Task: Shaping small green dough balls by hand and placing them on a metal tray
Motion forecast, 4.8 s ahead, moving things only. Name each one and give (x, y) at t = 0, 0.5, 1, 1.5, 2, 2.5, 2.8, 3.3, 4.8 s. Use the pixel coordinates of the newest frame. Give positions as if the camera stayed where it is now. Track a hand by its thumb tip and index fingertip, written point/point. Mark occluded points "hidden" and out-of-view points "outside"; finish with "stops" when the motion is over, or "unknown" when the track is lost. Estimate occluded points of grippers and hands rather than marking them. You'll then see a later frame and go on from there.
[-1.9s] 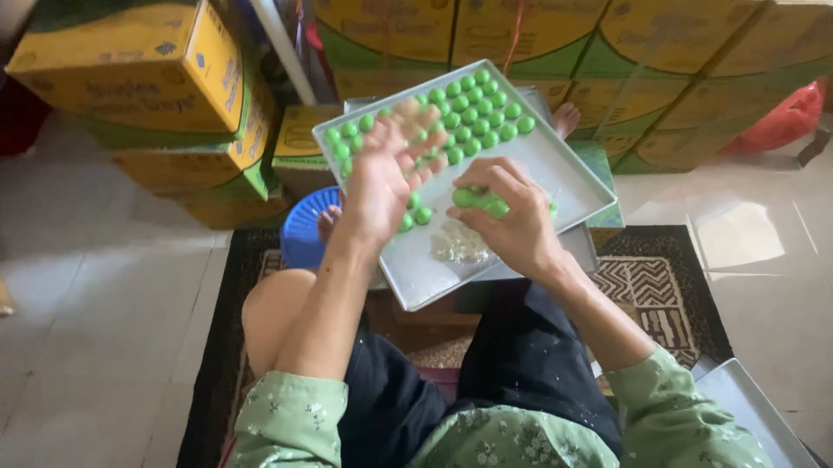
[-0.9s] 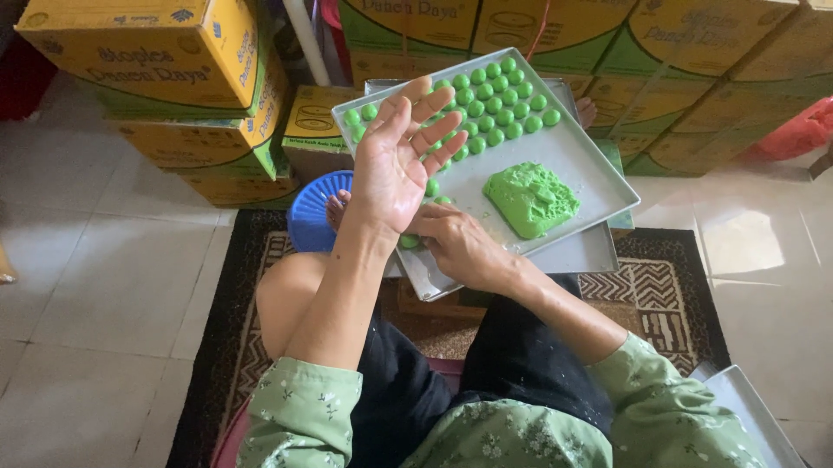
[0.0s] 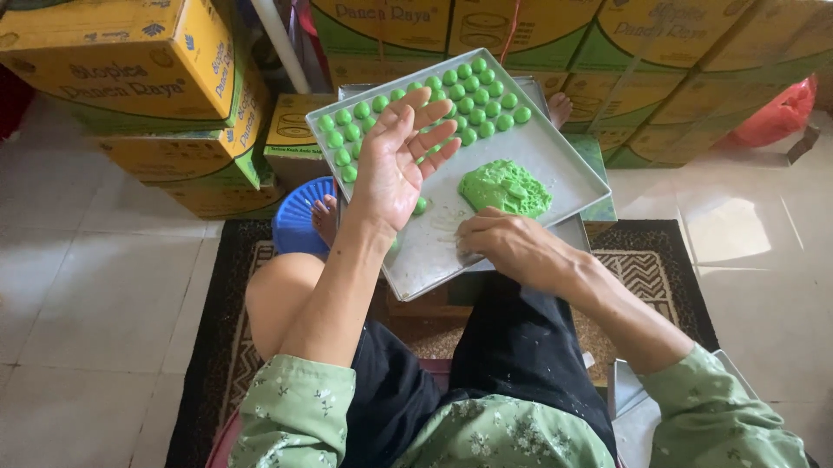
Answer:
left hand: (409, 115)/(422, 91) (423, 121)/(434, 105) (438, 133)/(445, 116) (440, 135)/(446, 118) (441, 135)/(446, 117) (440, 137)/(445, 119) (440, 138)/(445, 120) stops
right hand: (482, 256)/(468, 257) (500, 186)/(485, 189) (523, 186)/(516, 183) (525, 188)/(517, 163) (526, 184)/(516, 168) (533, 181)/(524, 176) (535, 185)/(525, 176) (538, 219)/(525, 178) (543, 189)/(537, 179)

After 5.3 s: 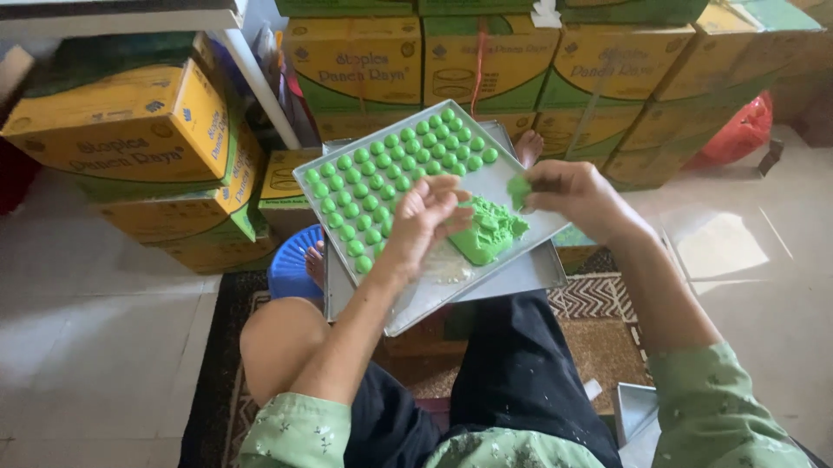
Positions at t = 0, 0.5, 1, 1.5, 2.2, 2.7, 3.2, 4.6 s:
small green dough ball: (519, 190) (482, 204) (481, 198) (473, 199) (474, 203) (480, 204) (484, 205) (471, 203)
left hand: (453, 194)/(452, 178) (471, 204)/(471, 196) (469, 198)/(470, 200) (463, 195)/(466, 195) (465, 192)/(475, 183) (472, 202)/(481, 192) (477, 203)/(484, 217) (462, 202)/(470, 185)
right hand: (528, 203)/(516, 188) (493, 217)/(483, 198) (489, 196)/(491, 182) (480, 203)/(478, 188) (476, 205)/(476, 195) (473, 212)/(475, 196) (474, 217)/(473, 203) (480, 205)/(475, 188)

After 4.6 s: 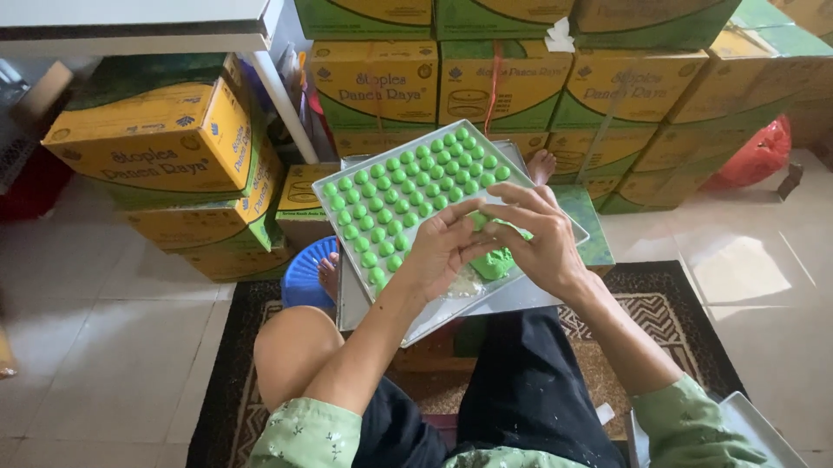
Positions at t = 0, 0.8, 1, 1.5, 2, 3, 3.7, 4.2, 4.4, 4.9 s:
small green dough ball: (479, 221) (484, 223) (483, 220) (480, 223) (482, 228) (480, 231) (475, 226) (475, 226) (473, 227) (462, 228)
left hand: (470, 219)/(478, 203) (479, 221)/(489, 213) (473, 222)/(481, 204) (471, 218)/(481, 204) (472, 216)/(482, 214) (477, 220)/(489, 213) (466, 218)/(470, 218) (471, 221)/(476, 198) (469, 224)/(468, 190) (456, 214)/(464, 216)
right hand: (488, 223)/(483, 207) (479, 230)/(482, 215) (479, 236)/(479, 205) (476, 238)/(479, 205) (481, 231)/(480, 218) (499, 218)/(502, 214) (496, 231)/(491, 220) (472, 229)/(472, 204) (476, 232)/(474, 219) (504, 216)/(497, 210)

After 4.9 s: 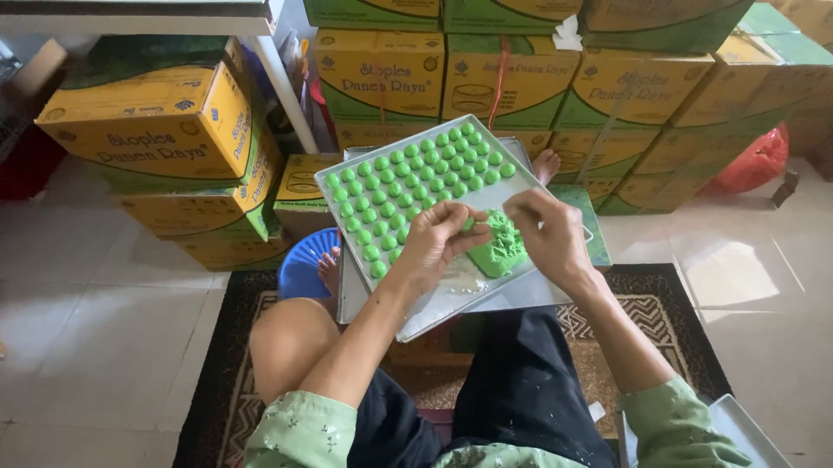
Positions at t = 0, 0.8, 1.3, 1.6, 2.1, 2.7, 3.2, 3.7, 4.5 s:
right hand: (510, 212)/(504, 206) (518, 217)/(508, 205) (497, 239)/(494, 225) (501, 215)/(496, 212) (489, 257)/(492, 216) (513, 270)/(522, 218) (523, 250)/(527, 244) (531, 216)/(533, 216) (535, 250)/(524, 239)

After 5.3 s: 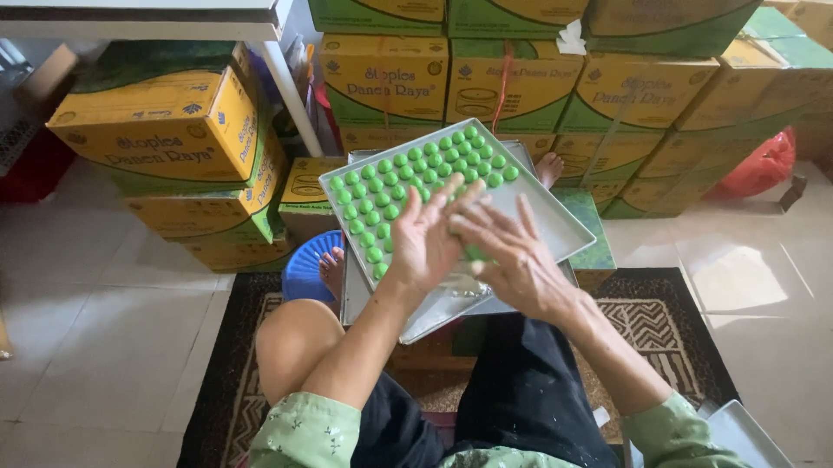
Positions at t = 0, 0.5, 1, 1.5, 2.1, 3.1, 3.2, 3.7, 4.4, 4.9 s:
small green dough ball: hidden hidden hidden hidden hidden (478, 224) (481, 223) (551, 167) (530, 182) (528, 185)
left hand: (406, 183)/(459, 171) (386, 179)/(444, 158) (396, 186)/(461, 171) (373, 176)/(438, 154) (391, 184)/(447, 174) (450, 199)/(486, 211) (446, 191)/(492, 204) (426, 185)/(460, 183) (430, 191)/(458, 187) (431, 190)/(459, 186)
right hand: (468, 278)/(450, 216) (450, 317)/(414, 247) (440, 301)/(415, 229) (455, 284)/(432, 227) (457, 276)/(428, 233) (459, 243)/(471, 205) (461, 236)/(475, 206) (545, 184)/(550, 159) (522, 195)/(522, 176) (547, 187)/(528, 179)

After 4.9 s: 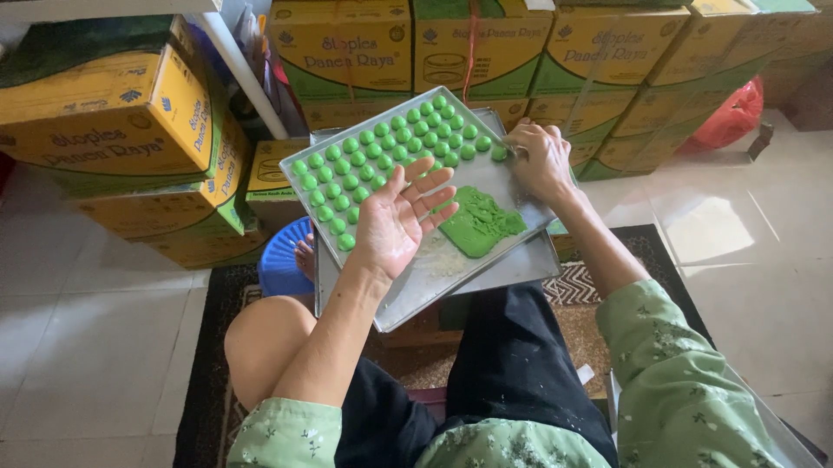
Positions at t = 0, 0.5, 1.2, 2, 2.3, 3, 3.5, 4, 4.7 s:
small green dough piece: hidden hidden hidden hidden hidden hidden (498, 191) (468, 195) (457, 189)
left hand: (396, 165)/(425, 159) (397, 165)/(426, 159) (402, 167)/(426, 158) (409, 169)/(431, 161) (410, 169)/(431, 162) (415, 173)/(432, 164) (420, 175)/(434, 165) (455, 197)/(452, 181) (450, 191)/(454, 175)
right hand: (519, 153)/(500, 146) (517, 155)/(499, 151) (477, 216)/(471, 205) (498, 198)/(488, 194) (496, 214)/(482, 198) (505, 203)/(491, 196) (507, 204)/(493, 188) (475, 210)/(464, 186) (450, 203)/(448, 161)

